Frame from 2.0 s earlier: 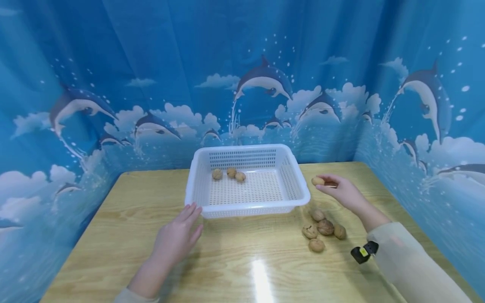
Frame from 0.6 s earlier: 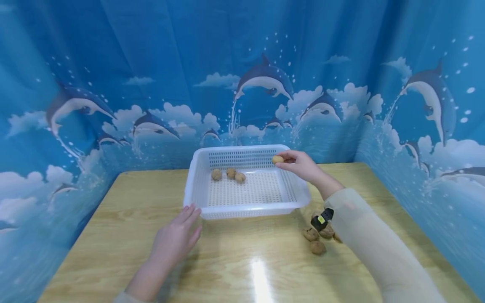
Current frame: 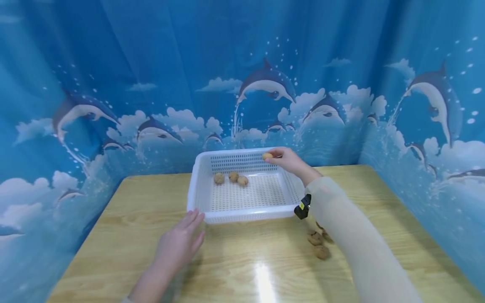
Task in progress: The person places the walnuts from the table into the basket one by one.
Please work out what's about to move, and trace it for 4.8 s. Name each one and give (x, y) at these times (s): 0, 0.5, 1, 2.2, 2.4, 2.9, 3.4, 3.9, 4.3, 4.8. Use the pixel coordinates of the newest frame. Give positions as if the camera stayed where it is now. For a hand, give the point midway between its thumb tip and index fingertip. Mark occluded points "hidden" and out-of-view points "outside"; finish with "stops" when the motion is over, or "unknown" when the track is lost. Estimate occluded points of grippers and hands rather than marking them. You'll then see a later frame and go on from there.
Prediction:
small light brown walnut: (268, 157) (264, 150) (264, 156) (257, 180) stops
right hand: (265, 156) (262, 149) (261, 157) (253, 168) (256, 158) (283, 155) (318, 179) (334, 206) (341, 221) (344, 232)

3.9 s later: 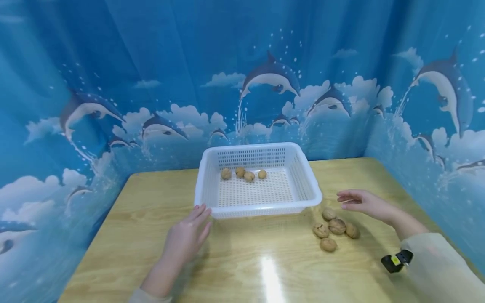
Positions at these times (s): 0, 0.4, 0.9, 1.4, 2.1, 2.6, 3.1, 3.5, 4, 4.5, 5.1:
light brown walnut: (352, 231) (352, 231) (352, 230) (352, 230) (357, 226) (355, 216) (350, 210) (339, 201) (326, 190) (310, 173) (295, 153)
right hand: (340, 199) (347, 215) (350, 225) (351, 230) (354, 225) (353, 213) (348, 206) (338, 198) (324, 188) (309, 171) (293, 151)

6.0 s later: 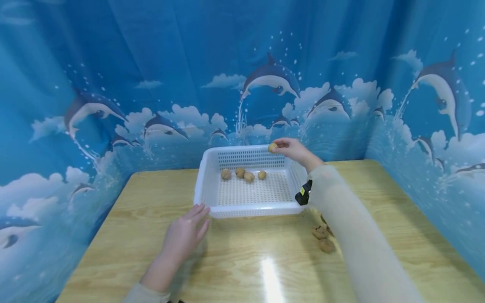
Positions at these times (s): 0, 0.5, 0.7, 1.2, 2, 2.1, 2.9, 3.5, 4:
light brown walnut: (273, 148) (271, 158) (271, 161) (271, 171) stops
right hand: (272, 146) (270, 157) (270, 161) (269, 170) (274, 151) (279, 146) (323, 179) (333, 209) (335, 220)

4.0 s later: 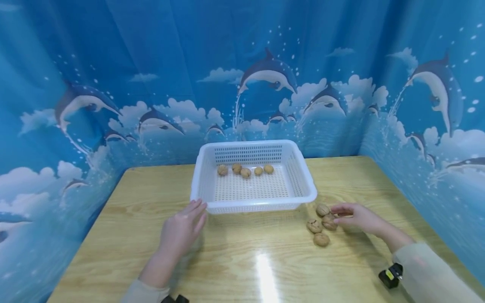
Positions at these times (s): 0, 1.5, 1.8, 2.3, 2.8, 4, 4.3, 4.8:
large dark brown walnut: (330, 221) (332, 219) (332, 215) (332, 210) (333, 204) (324, 190) (320, 186) (307, 176)
right hand: (331, 215) (333, 219) (333, 214) (333, 208) (335, 203) (327, 189) (323, 184) (309, 173)

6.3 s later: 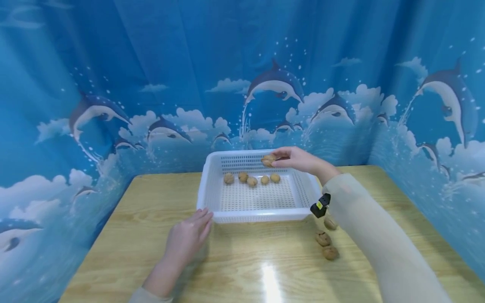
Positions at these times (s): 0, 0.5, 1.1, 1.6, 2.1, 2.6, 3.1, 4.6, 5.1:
large dark brown walnut: (270, 160) (259, 154) (240, 168) (231, 185) stops
round pale walnut: (330, 223) (330, 223) (330, 223) (330, 223) (330, 223) (330, 223) (330, 223) (332, 221) (332, 213)
right hand: (270, 158) (259, 153) (238, 168) (231, 187) (229, 181) (242, 162) (283, 167) (330, 220) (331, 213)

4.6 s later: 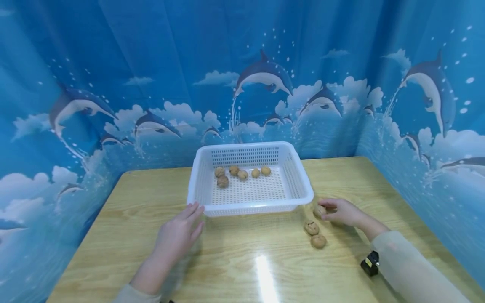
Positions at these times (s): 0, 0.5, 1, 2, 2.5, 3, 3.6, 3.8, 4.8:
round pale walnut: (320, 212) (320, 204) (324, 188) (300, 170) (285, 161) (269, 154) (253, 143) (250, 146) (238, 179)
right hand: (319, 211) (319, 204) (324, 187) (299, 169) (284, 161) (268, 154) (253, 143) (249, 146) (237, 180)

